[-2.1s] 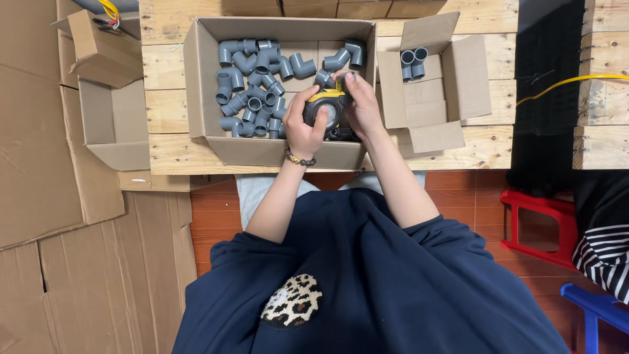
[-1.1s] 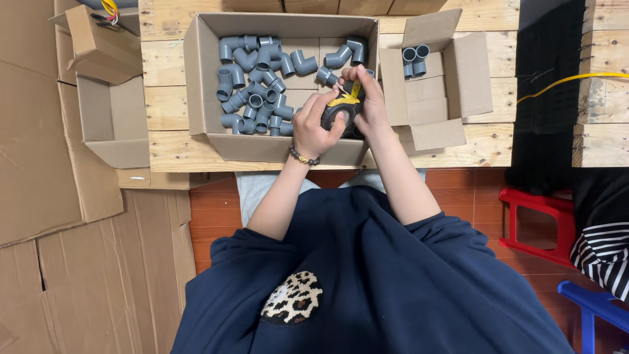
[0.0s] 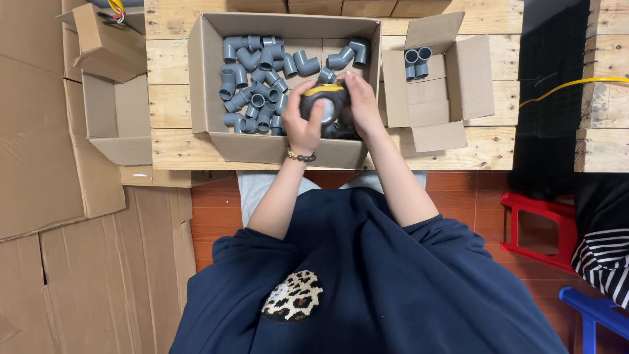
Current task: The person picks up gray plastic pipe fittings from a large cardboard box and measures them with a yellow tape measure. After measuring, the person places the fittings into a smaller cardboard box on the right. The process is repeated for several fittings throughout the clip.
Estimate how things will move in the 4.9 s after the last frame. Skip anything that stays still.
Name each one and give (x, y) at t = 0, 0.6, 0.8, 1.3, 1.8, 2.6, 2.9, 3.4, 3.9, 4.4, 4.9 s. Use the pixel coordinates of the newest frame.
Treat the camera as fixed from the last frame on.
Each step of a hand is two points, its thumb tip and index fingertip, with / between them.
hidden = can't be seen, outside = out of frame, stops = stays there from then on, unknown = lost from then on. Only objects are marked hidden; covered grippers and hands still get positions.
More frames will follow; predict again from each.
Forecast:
yellow and black tape measure: (324, 103) (312, 100) (314, 101) (319, 102) (320, 105) (329, 112) (334, 113) (338, 115) (339, 117) (333, 111) (305, 101)
gray plastic elbow fitting: (344, 87) (347, 86) (346, 89) (347, 96) (350, 97) (355, 91) (360, 90) (362, 90) (363, 90) (359, 86) (344, 76)
left hand: (318, 100)/(313, 81) (304, 96)/(297, 80) (307, 96)/(299, 79) (314, 99)/(308, 81) (315, 96)/(314, 80) (325, 107)/(325, 91) (330, 113)/(327, 94) (336, 116)/(330, 96) (335, 119)/(331, 100) (329, 111)/(323, 91) (298, 100)/(291, 83)
right hand: (349, 70)/(337, 82) (347, 75)/(343, 76) (355, 68)/(339, 76) (342, 71)/(335, 77) (345, 74)/(343, 78) (350, 74)/(356, 67) (353, 77)/(359, 69) (358, 75)/(361, 69) (359, 77)/(364, 72) (356, 72)/(350, 64) (337, 84)/(341, 64)

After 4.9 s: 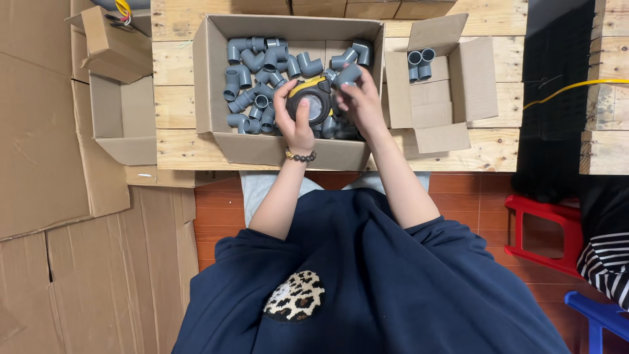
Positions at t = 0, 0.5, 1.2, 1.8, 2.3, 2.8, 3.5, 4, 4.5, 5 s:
yellow and black tape measure: (309, 101) (309, 100) (310, 101) (311, 102) (318, 103) (338, 114) (308, 100) stops
gray plastic elbow fitting: (347, 77) (346, 81) (344, 89) (344, 80) (355, 89) (351, 80) (347, 102) (345, 101) (479, 60) (455, 53)
left hand: (302, 100)/(294, 83) (303, 99)/(296, 82) (304, 97)/(296, 80) (306, 99)/(297, 81) (311, 95)/(307, 79) (336, 111)/(334, 92) (300, 97)/(293, 80) (295, 99)/(286, 83) stops
right hand: (340, 85)/(344, 65) (345, 95)/(344, 67) (332, 92)/(341, 76) (350, 81)/(343, 79) (347, 77)/(345, 84) (357, 67)/(347, 70) (358, 72)/(350, 76) (350, 109)/(337, 85) (496, 50)/(485, 70) (448, 58)/(446, 65)

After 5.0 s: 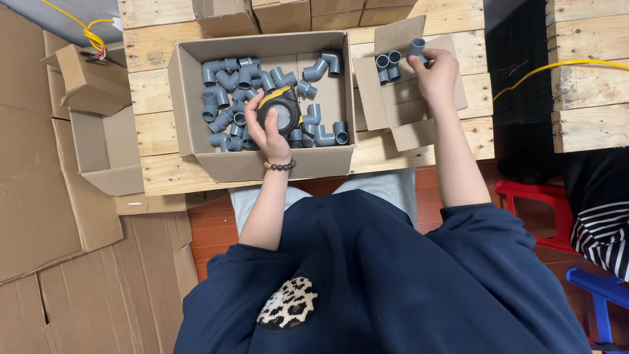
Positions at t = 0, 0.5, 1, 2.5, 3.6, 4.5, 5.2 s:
yellow and black tape measure: (279, 111) (280, 111) (282, 110) (288, 124) (283, 123) (287, 112) (289, 110)
gray plastic elbow fitting: (418, 51) (412, 52) (402, 59) hidden (392, 56) stops
gray plastic elbow fitting: (316, 71) (316, 71) (316, 71) (316, 71) (309, 81) (323, 93) (323, 91)
left hand: (270, 111)/(261, 96) (271, 110)/(263, 95) (273, 110)/(265, 95) (277, 126)/(278, 104) (270, 121)/(276, 102) (272, 107)/(269, 93) (274, 105)/(271, 92)
right hand: (412, 57)/(412, 63) (410, 60)/(413, 62) (408, 72)/(406, 60) (390, 67)/(376, 53) (314, 75)/(303, 75) (329, 77)/(311, 87) (318, 87)/(318, 83)

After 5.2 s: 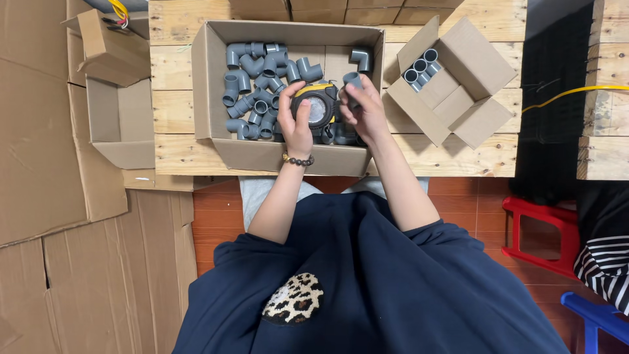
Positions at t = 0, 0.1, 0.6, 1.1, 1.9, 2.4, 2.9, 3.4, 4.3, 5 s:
yellow and black tape measure: (316, 105) (316, 106) (319, 107) (332, 109) (332, 112) (340, 118) (339, 118) (342, 120) (328, 111) (314, 103)
gray plastic elbow fitting: (353, 88) (350, 90) (347, 94) (354, 87) (360, 84) (365, 82) (363, 84) (365, 88) (355, 89) (348, 83)
left hand: (302, 98)/(300, 84) (304, 98)/(302, 83) (310, 102)/(304, 84) (327, 101)/(324, 86) (325, 101)/(330, 90) (336, 110)/(338, 98) (335, 109)/(337, 97) (340, 116)/(340, 98) (323, 105)/(320, 87) (304, 97)/(298, 81)
right hand: (349, 84)/(347, 79) (354, 77)/(343, 81) (349, 80)/(334, 77) (358, 71)/(342, 74) (363, 74)/(351, 62) (368, 72)/(361, 60) (364, 74)/(356, 63) (367, 73)/(350, 67) (357, 75)/(343, 68) (347, 80)/(348, 68)

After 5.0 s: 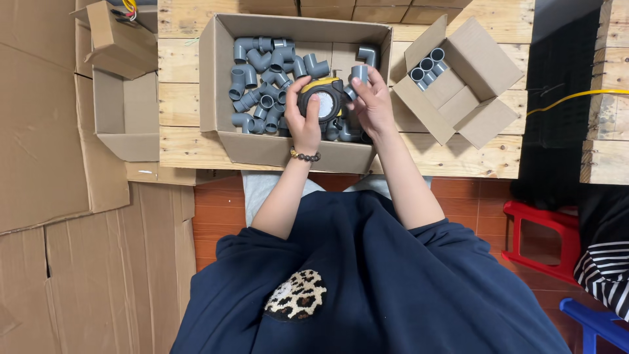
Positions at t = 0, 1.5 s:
yellow and black tape measure: (322, 100) (347, 111)
left hand: (312, 94)/(307, 77) (347, 107)/(344, 91)
right hand: (355, 79)/(357, 67) (369, 72)/(355, 69)

